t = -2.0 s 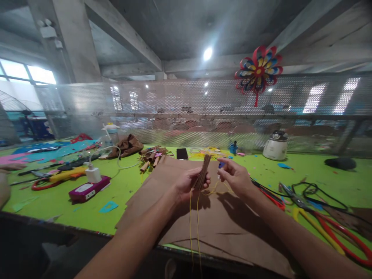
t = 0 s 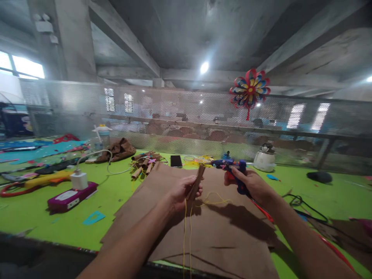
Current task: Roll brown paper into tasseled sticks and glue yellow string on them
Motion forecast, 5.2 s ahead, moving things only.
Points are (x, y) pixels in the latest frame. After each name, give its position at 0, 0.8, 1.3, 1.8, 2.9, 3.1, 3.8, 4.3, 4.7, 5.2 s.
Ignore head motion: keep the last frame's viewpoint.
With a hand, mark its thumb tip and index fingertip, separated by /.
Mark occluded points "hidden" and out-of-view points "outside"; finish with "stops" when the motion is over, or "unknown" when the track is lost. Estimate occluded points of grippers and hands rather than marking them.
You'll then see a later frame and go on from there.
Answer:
blue hot glue gun: (234, 168) (232, 172) (231, 173) (230, 174) (230, 174) (231, 174) (230, 174) (230, 175) (229, 176) (232, 172)
right hand: (231, 169)/(227, 178) (229, 176)/(228, 187) (229, 177)/(228, 187) (228, 178)/(228, 188) (228, 178)/(229, 189) (227, 178)/(228, 188) (226, 179)/(229, 191) (226, 178)/(230, 190) (225, 180)/(229, 193) (228, 175)/(231, 187)

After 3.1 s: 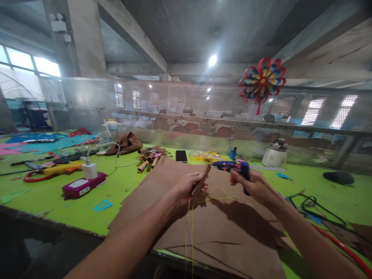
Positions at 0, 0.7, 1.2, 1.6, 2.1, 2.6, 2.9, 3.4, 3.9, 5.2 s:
folded brown paper stick: (202, 181) (202, 181) (202, 181) (201, 181) (202, 181) (201, 181) (201, 182) (201, 182) (202, 180) (213, 185)
blue hot glue gun: (236, 169) (235, 169) (236, 170) (234, 171) (237, 167) (235, 169) (234, 170) (234, 170) (239, 167) (238, 185)
yellow string: (192, 217) (192, 218) (191, 218) (191, 218) (191, 218) (192, 219) (192, 219) (191, 220) (191, 220) (193, 227)
left hand: (204, 176)/(207, 179) (204, 176)/(207, 178) (204, 176)/(207, 178) (203, 176)/(206, 178) (204, 177)/(206, 180) (204, 176)/(206, 178) (204, 177)/(206, 179) (204, 177)/(205, 179) (205, 176)/(207, 178) (217, 183)/(216, 189)
right hand: (232, 173)/(233, 184) (231, 174)/(234, 186) (231, 173)/(235, 186) (230, 175)/(234, 188) (233, 170)/(236, 182) (232, 173)/(234, 186) (230, 173)/(233, 187) (230, 174)/(232, 186) (234, 170)/(236, 179) (220, 174)/(220, 164)

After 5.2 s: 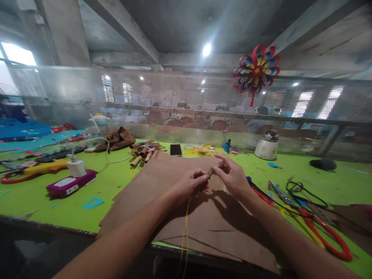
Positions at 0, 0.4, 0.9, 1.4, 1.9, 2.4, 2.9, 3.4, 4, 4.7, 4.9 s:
folded brown paper stick: (206, 177) (207, 179) (207, 180) (202, 182) (196, 179) (193, 173) (189, 165) (188, 164) (192, 166) (190, 166) (190, 163)
yellow string: (187, 219) (187, 221) (187, 223) (186, 222) (186, 222) (185, 222) (186, 217) (189, 208) (193, 211) (192, 209) (188, 207)
left hand: (210, 176)/(209, 181) (212, 179)/(209, 185) (213, 180)/(209, 185) (207, 177)/(205, 180) (200, 171)/(200, 175) (196, 164)/(200, 167) (194, 160)/(195, 160) (192, 160)/(193, 161) stops
right hand: (213, 167)/(214, 156) (215, 168)/(212, 159) (215, 169)/(212, 160) (229, 162)/(226, 156) (232, 155)/(232, 161) (223, 169)/(223, 170) (200, 182)/(198, 176) (187, 170)/(189, 177) (198, 166)/(197, 174) (193, 170)/(193, 184) (188, 177)/(189, 187)

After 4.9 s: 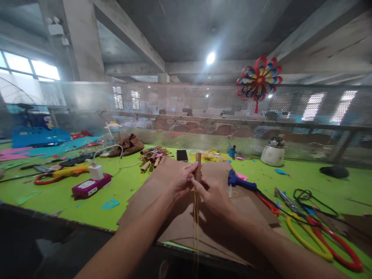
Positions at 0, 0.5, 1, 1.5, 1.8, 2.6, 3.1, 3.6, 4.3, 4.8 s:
folded brown paper stick: (198, 168) (203, 165) (201, 167) (207, 177) (205, 179) (212, 155) (205, 157) (177, 153) (195, 171) (205, 180)
yellow string: (196, 209) (200, 208) (190, 205) (192, 209) (191, 210) (191, 195) (195, 196) (183, 195) (201, 200) (209, 201)
left hand: (200, 164)/(200, 168) (203, 168)/(205, 169) (201, 166)/(203, 169) (208, 173)/(211, 178) (208, 172)/(214, 180) (176, 151)/(178, 152) (211, 155)/(214, 159) (174, 144)/(179, 145) (198, 163)/(203, 169) (211, 175)/(213, 185)
right hand: (196, 181)/(197, 191) (201, 179)/(202, 187) (210, 170)/(209, 174) (216, 175)/(205, 164) (216, 178)/(210, 178) (218, 163)/(217, 163) (209, 167)/(208, 164) (208, 189)/(204, 192) (227, 166)/(225, 170) (220, 172)/(221, 175)

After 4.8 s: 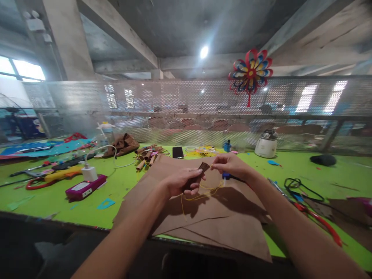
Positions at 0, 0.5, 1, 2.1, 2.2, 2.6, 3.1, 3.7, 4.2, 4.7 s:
folded brown paper stick: (196, 175) (202, 181) (203, 150) (174, 163) (174, 165) (164, 167) (177, 167) (173, 167) (172, 165) (167, 164)
yellow string: (201, 195) (200, 199) (199, 188) (183, 190) (182, 190) (178, 197) (189, 210) (187, 207) stops
left hand: (202, 171)/(205, 180) (208, 179)/(211, 191) (176, 153)/(177, 152) (161, 151)/(167, 153) (162, 153)/(167, 155) (153, 155)/(155, 157) (169, 150)/(171, 153) (166, 150)/(167, 153) (165, 152)/(165, 154) (160, 153)/(159, 154)
right hand: (211, 167)/(213, 170) (211, 181)/(206, 182) (216, 152)/(215, 155) (188, 182)/(190, 185) (185, 188)/(186, 196) (183, 209)/(187, 218) (186, 186)/(182, 176) (183, 188)/(183, 196) (183, 186)/(184, 195) (188, 188)/(184, 201)

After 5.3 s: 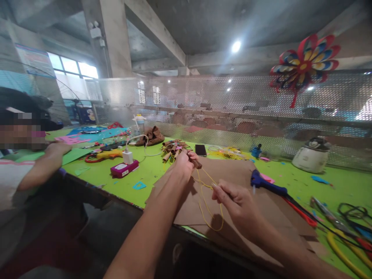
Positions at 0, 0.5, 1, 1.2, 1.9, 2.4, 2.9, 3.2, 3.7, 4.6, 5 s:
folded brown paper stick: (194, 160) (195, 161) (186, 158) (188, 157) (196, 157) (189, 159) (196, 153) (192, 150) (198, 162) (219, 160) hidden
yellow string: (209, 198) (208, 196) (204, 194) (206, 192) (205, 195) (204, 194) (203, 195) (205, 182) (223, 195) (228, 206) (200, 161)
left hand: (190, 150)/(188, 150) (192, 151)/(189, 151) (183, 149)/(180, 150) (185, 150)/(182, 150) (186, 138)/(191, 143) (184, 143)/(186, 148) (187, 133)/(192, 134) (178, 137)/(180, 138) (190, 141)/(194, 145) (207, 149)/(206, 144) (210, 151)/(209, 140)
right hand: (215, 188)/(217, 205) (216, 198)/(219, 214) (222, 222)/(221, 237) (242, 238)/(234, 243) (242, 165)/(239, 159) (209, 184)/(209, 192) (212, 174)/(209, 176) (213, 184)/(210, 193) (252, 198)/(252, 201) (242, 155)/(247, 162) (255, 144)/(257, 149)

